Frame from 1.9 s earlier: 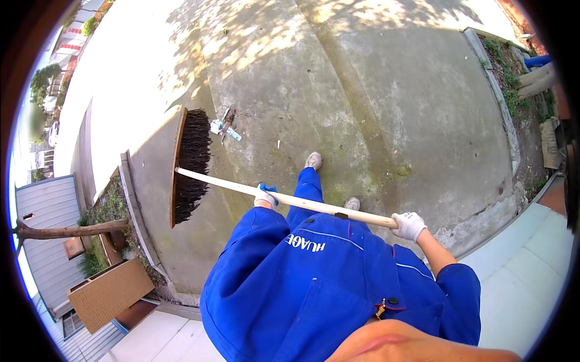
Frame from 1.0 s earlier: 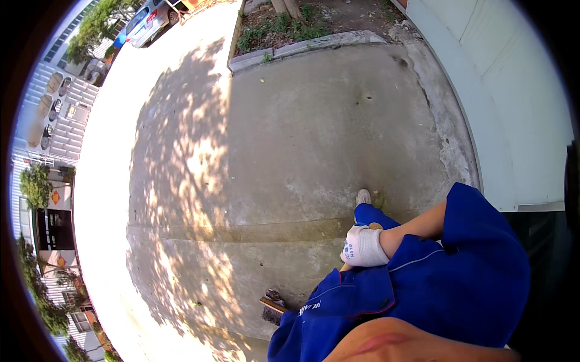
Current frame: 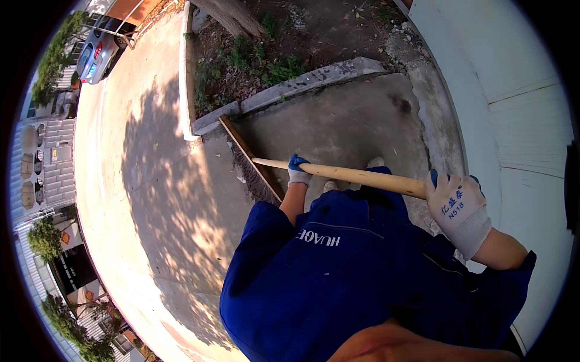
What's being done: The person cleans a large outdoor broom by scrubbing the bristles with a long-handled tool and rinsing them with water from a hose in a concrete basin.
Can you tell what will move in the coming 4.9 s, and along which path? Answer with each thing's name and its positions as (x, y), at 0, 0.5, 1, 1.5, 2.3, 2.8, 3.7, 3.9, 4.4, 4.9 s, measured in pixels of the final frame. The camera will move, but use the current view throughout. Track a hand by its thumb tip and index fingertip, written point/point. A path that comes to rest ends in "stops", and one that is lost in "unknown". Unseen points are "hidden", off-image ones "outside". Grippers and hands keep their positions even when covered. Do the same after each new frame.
wide broom with long wooden handle: (276, 164) (301, 30) outside outside outside outside outside outside outside outside
left hand: (294, 153)/(292, 163) (352, 16)/(359, 23) (340, 5)/(340, 8) outside outside outside outside outside outside outside
right hand: (439, 193)/(444, 187) (505, 98)/(509, 95) (486, 38)/(490, 36) outside outside outside outside outside outside outside

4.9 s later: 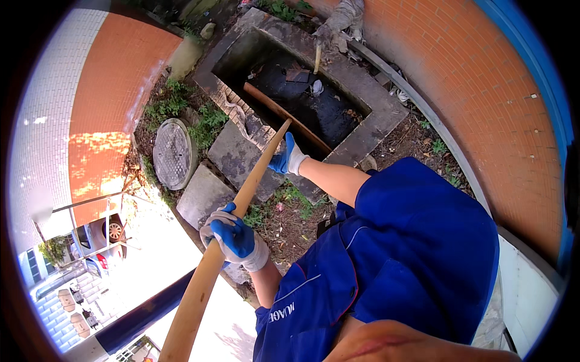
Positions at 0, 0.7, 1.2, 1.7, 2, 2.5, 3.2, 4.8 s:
wide broom with long wooden handle: (267, 154) (263, 115) (270, 124) stops
left hand: (230, 219)/(231, 231) (143, 258)/(152, 253) (233, 204)/(241, 204) (343, 227)/(341, 232) (371, 242)/(369, 248) (371, 234)/(370, 239) (372, 226)/(377, 232) (285, 160)/(282, 166)
right hand: (286, 135)/(267, 152) (246, 116)/(244, 124) (410, 174)/(417, 178) (436, 217)/(440, 219) (465, 201)/(472, 208) (469, 190)/(472, 192) (476, 147)/(482, 162) (305, 58)/(302, 53)

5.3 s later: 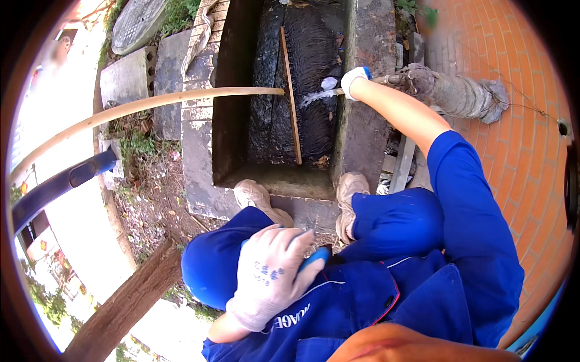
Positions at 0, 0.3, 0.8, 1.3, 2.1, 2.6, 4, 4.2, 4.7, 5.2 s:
short beige water hose: (362, 85) (361, 79) (367, 72) (370, 71) (372, 74) (373, 73) (373, 75) stops
left hand: (313, 260)/(306, 234) (305, 263)/(298, 238) (290, 252)/(290, 225) (292, 251)/(293, 224) (287, 250)/(288, 223) stops
right hand: (348, 96)/(352, 89) (348, 84)/(355, 82) (343, 63)/(348, 65) (336, 60)/(347, 59) (347, 60)/(350, 63) (349, 61)/(350, 61) (347, 67)/(350, 68) (348, 71)/(351, 72) (346, 74)/(349, 74) (345, 78)/(348, 78)

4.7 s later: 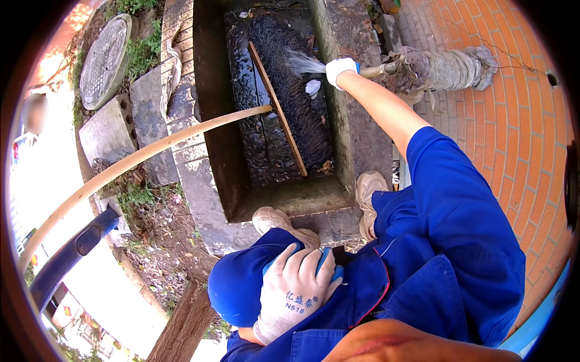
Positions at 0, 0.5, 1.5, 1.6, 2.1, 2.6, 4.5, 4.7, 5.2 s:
short beige water hose: (362, 72) (362, 73) (365, 83) (366, 82) (364, 80) (366, 82) (367, 94) stops
right hand: (333, 73)/(336, 73) (333, 78)/(335, 77) (338, 100)/(341, 96) (340, 103)/(343, 99) (338, 101)/(341, 96) (344, 109)/(347, 106) (342, 127)/(347, 119) (344, 128)/(351, 121) (344, 129)/(352, 123)

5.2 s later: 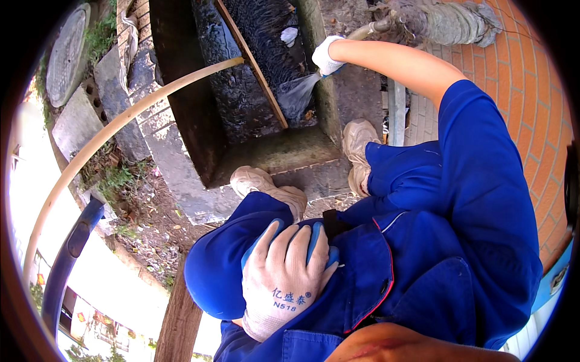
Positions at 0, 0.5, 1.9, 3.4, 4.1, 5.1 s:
short beige water hose: (352, 37) (351, 35) (345, 24) (343, 12) (344, 14) (352, 31)
right hand: (325, 74)/(334, 68) (328, 65)/(330, 61) (316, 38)/(314, 34) (304, 11)/(306, 12) (304, 17)/(307, 17) (306, 42)/(315, 27)

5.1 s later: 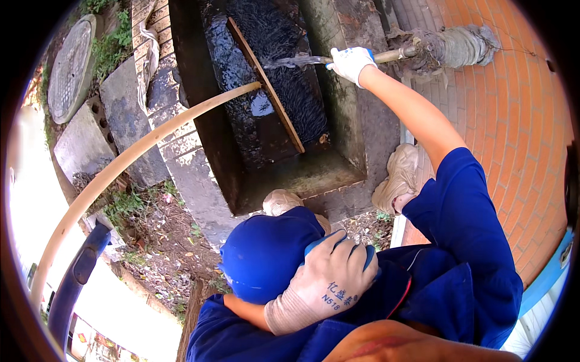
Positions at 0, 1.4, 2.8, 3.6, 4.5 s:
short beige water hose: (373, 59) (368, 52) (366, 46) (367, 54) (376, 63)
left hand: (365, 273)/(369, 253) (376, 271)/(379, 248) unknown
right hand: (332, 69)/(338, 54) (334, 54)/(335, 56) (334, 51)/(334, 50) (341, 68)/(340, 65) (355, 89)/(354, 85)

